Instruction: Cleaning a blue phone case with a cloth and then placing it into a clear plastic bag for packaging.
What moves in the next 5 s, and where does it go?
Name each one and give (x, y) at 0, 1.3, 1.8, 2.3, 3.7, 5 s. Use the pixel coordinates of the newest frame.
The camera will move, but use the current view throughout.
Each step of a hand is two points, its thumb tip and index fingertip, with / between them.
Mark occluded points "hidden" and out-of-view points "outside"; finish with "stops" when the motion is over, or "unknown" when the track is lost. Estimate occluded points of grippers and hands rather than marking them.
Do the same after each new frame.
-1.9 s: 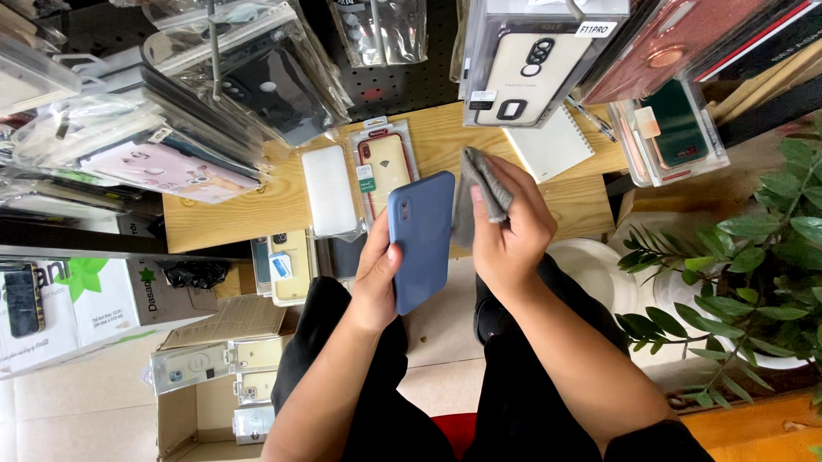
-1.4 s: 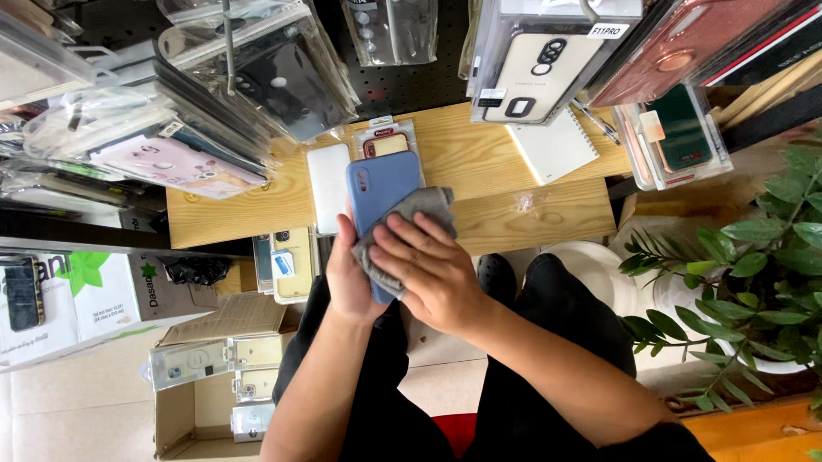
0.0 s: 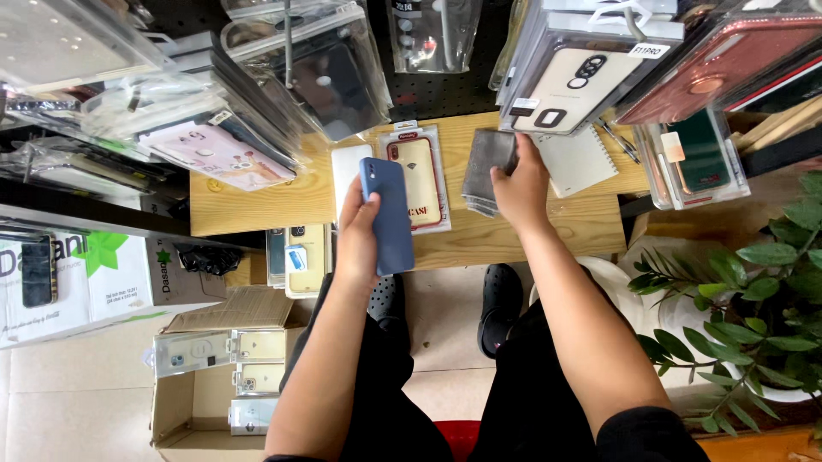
blue phone case: (388, 216) (443, 195) (439, 192) (441, 197) (425, 210) (436, 253)
white foam insert: (348, 173) (358, 178) (404, 194) hidden hidden hidden
clear plastic bag: (364, 230) (364, 230) (364, 230) (364, 230) (357, 179) (398, 180)
left hand: (374, 198)/(368, 170) (350, 187)/(346, 181) (407, 205)/(422, 194) (422, 199)/(436, 176) (399, 207)/(393, 164) (397, 215)/(395, 213)
right hand: (495, 167)/(515, 132) (459, 191)/(456, 185) (456, 182)/(449, 168) (461, 188)/(449, 179) (447, 213)/(441, 199) (456, 244)/(436, 229)

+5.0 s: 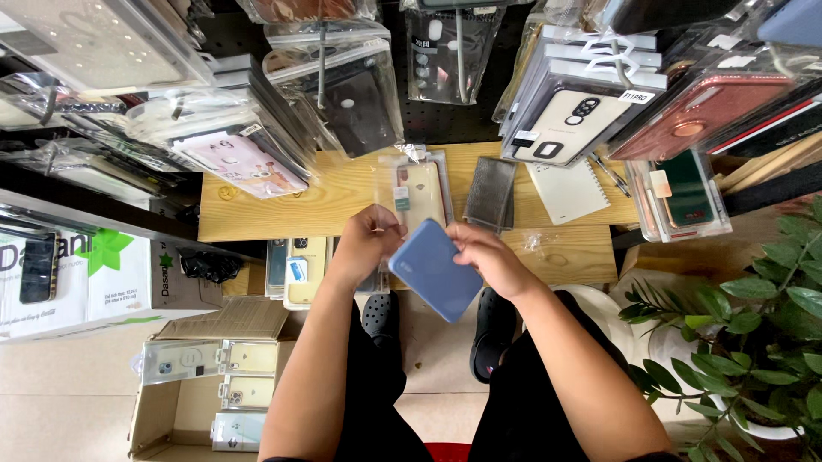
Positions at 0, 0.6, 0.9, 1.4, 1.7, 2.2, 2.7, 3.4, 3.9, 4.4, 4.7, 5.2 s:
blue phone case: (435, 269) (429, 296) (437, 287) (473, 299) (488, 293) (491, 294) (486, 272) (476, 247) (474, 246) (473, 250) (465, 251) (458, 240)
clear plastic bag: (402, 199) (375, 199) (393, 202) (419, 204) (418, 207) (402, 193) (376, 191) (368, 179) (364, 190) (357, 201) (356, 203) (387, 131)
left hand: (400, 232)/(398, 230) (380, 203)/(374, 198) (409, 218)/(399, 203) (443, 241)/(437, 220) (437, 236)/(431, 226) (429, 243)/(422, 246) (405, 230)/(403, 231) (415, 226)/(425, 211) (430, 232)/(438, 215) (432, 244)/(440, 238) (433, 248)/(437, 243) (429, 235)/(433, 230)
right hand: (455, 262)/(437, 247) (449, 283)/(445, 279) (464, 278)/(459, 276) (487, 280)/(480, 282) (506, 277)/(494, 279) (509, 280)/(499, 282) (503, 260)/(485, 256) (491, 235)/(479, 226) (485, 235)/(474, 221) (487, 241)/(483, 207) (481, 238)/(480, 203) (476, 223)/(475, 209)

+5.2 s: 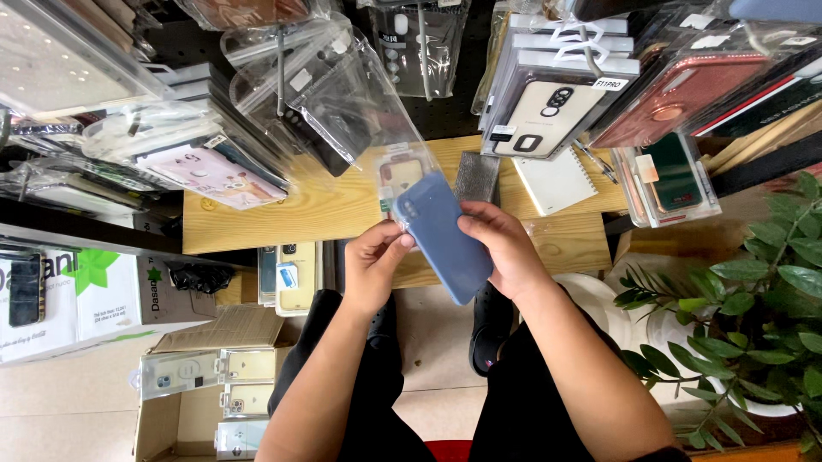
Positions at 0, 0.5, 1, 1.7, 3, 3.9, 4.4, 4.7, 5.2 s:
blue phone case: (444, 239) (439, 240) (427, 260) (424, 265) (359, 230) (344, 209) (378, 213) (391, 216) (382, 209)
clear plastic bag: (365, 132) (346, 149) (325, 206) (336, 203) (333, 223) (340, 208) (372, 211) (386, 213) (380, 210)
left hand: (413, 236)/(417, 231) (408, 247)/(412, 240) (378, 267)/(366, 180) (402, 258)/(416, 203) (394, 250)/(397, 202) (403, 235)/(401, 207) (415, 229)/(421, 213) (399, 222)/(419, 217) (389, 230)/(401, 220)
right hand: (462, 220)/(459, 206) (458, 225)/(460, 203) (441, 245)/(441, 210) (434, 240)/(446, 205) (425, 257)/(413, 260) (437, 246)/(431, 234) (428, 253)/(422, 260) (425, 263)/(415, 271) (436, 276)/(415, 260)

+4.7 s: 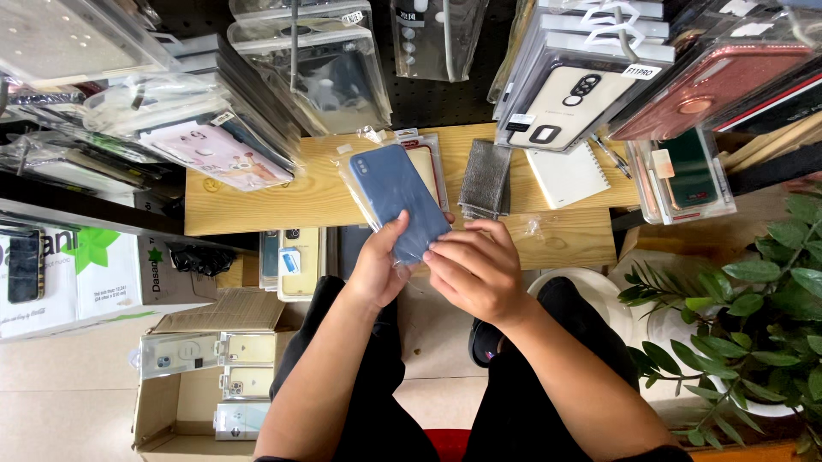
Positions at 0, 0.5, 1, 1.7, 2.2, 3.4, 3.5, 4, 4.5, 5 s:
blue phone case: (399, 204) (390, 197) (400, 194) (402, 194) (413, 180) (418, 179) (421, 181) (438, 191) (421, 202) (401, 208)
clear plastic bag: (394, 200) (387, 197) (397, 191) (398, 192) (409, 176) (413, 170) (416, 172) (435, 178) (419, 189) (396, 197)
left hand: (407, 211)/(427, 206) (397, 218)/(408, 208) (417, 225)/(364, 161) (432, 236)/(430, 227) (441, 238)/(433, 227) (431, 235)/(412, 226) (427, 233)/(404, 208) (422, 238)/(427, 204) (394, 242)/(414, 187) (403, 242)/(415, 187)
right hand: (434, 254)/(423, 261) (444, 267)/(423, 250) (441, 261)/(438, 255) (449, 241)/(437, 239) (455, 227)/(451, 222) (459, 228)/(469, 227) (457, 230)/(469, 215) (465, 244)/(461, 234) (458, 246)/(455, 246) (482, 185)/(514, 168)

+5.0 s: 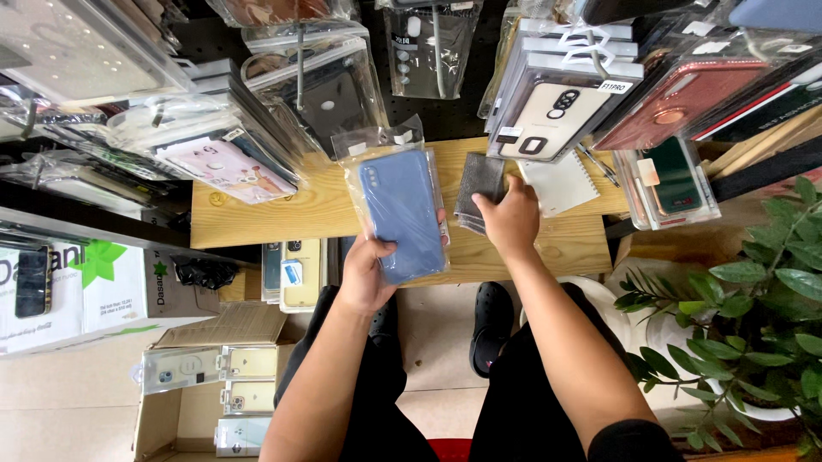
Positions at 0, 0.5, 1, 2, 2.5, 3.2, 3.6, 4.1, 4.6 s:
blue phone case: (402, 216) (394, 210) (405, 200) (458, 260) (455, 214) (414, 211) (407, 213) (446, 261) (439, 262)
grey cleaning cloth: (478, 191) (461, 222) (399, 244) (471, 186) (428, 260) (417, 240) (392, 265) (457, 207) (480, 201)
clear plastic bag: (397, 205) (391, 202) (401, 192) (458, 258) (458, 206) (412, 203) (405, 202) (445, 256) (438, 259)
left hand: (404, 247)/(414, 196) (393, 243)/(375, 183) (388, 239)/(397, 217) (466, 279)/(458, 216) (448, 285)/(451, 217) (402, 238)/(389, 182) (358, 215)/(385, 185) (450, 263)/(439, 209) (439, 253)/(428, 208)
right hand: (479, 196)/(509, 178) (480, 236)/(479, 215) (420, 262)/(396, 249) (494, 203)/(477, 180) (442, 258)/(419, 237) (442, 260)/(426, 242) (387, 300)/(378, 260) (465, 224)/(459, 185) (500, 210)/(487, 196)

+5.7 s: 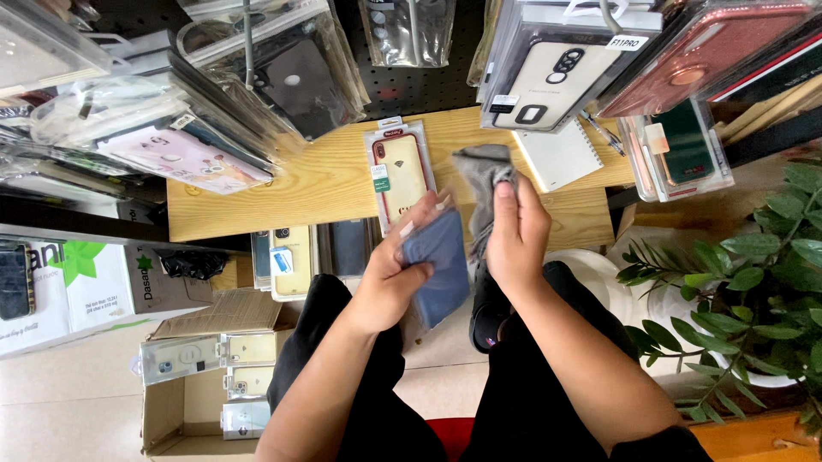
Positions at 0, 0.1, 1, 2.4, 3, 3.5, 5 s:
blue phone case: (438, 266) (436, 263) (415, 257) (438, 274) (378, 227) (428, 275) (440, 282)
grey cleaning cloth: (485, 186) (477, 183) (449, 223) (436, 205) (381, 303) (432, 221) (431, 207)
white foam insert: hidden hidden (416, 257) (439, 274) (378, 227) (429, 275) (441, 284)
clear plastic bag: (435, 262) (433, 260) (415, 254) (438, 271) (375, 221) (428, 271) (438, 278)
left hand: (428, 267)/(427, 191) (425, 264)/(426, 192) (404, 212)/(423, 204) (420, 228)/(453, 218) (322, 190)/(389, 176) (414, 228)/(436, 193) (437, 261)/(448, 212)
right hand: (513, 186)/(493, 174) (500, 204)/(487, 174) (469, 192)/(451, 186) (446, 196)/(441, 189) (376, 312)/(349, 301) (444, 216)/(424, 197) (440, 209)/(431, 177)

